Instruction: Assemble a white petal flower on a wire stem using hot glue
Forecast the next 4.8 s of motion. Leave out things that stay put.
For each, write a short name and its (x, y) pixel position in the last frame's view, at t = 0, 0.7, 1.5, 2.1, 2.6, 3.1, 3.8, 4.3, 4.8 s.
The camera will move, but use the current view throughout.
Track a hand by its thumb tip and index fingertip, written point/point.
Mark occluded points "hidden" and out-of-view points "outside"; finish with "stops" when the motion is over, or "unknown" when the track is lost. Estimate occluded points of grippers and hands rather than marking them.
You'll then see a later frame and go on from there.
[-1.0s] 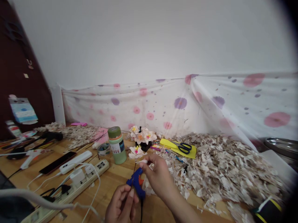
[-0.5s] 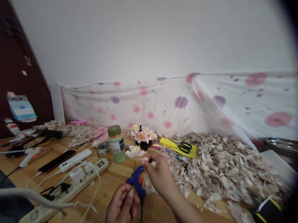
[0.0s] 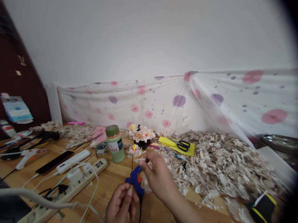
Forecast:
white petal flower on wire stem: (135, 151) (136, 152) (140, 153) (141, 153) (141, 153) (142, 153) (144, 153) (140, 153) (122, 146)
white petal: (141, 160) (141, 161) (143, 160) (143, 163) (144, 159) (145, 154) hidden hidden hidden
left hand: (133, 188)/(132, 188) (134, 189)/(134, 189) (137, 191)/(137, 191) (138, 191)/(138, 191) (138, 193)/(139, 192) (139, 193)/(139, 193) (140, 194)/(139, 193) (138, 192)/(137, 191) (125, 179)/(122, 178)
right hand: (142, 160)/(141, 165) (142, 162)/(142, 168) (144, 162)/(143, 165) (144, 165)/(144, 168) (145, 161)/(144, 164) (146, 159)/(145, 162) (148, 160)/(146, 161) (145, 163)/(144, 155) (151, 155)/(146, 160)

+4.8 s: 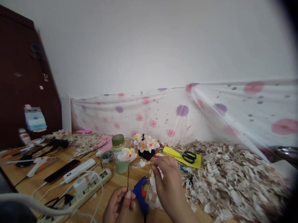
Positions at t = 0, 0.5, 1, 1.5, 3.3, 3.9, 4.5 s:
white petal flower on wire stem: (128, 155) (132, 163) (132, 164) (121, 173) hidden (132, 147) (145, 150)
left hand: (131, 190)/(127, 190) (133, 178)/(130, 176) (134, 178)/(133, 177) (133, 180)/(131, 181) unknown
right hand: (155, 166)/(151, 170) (166, 168)/(163, 172) (179, 160)/(180, 168) (168, 170)/(168, 173) (169, 182)/(166, 181) (168, 180)/(161, 178) (152, 156)/(153, 158)

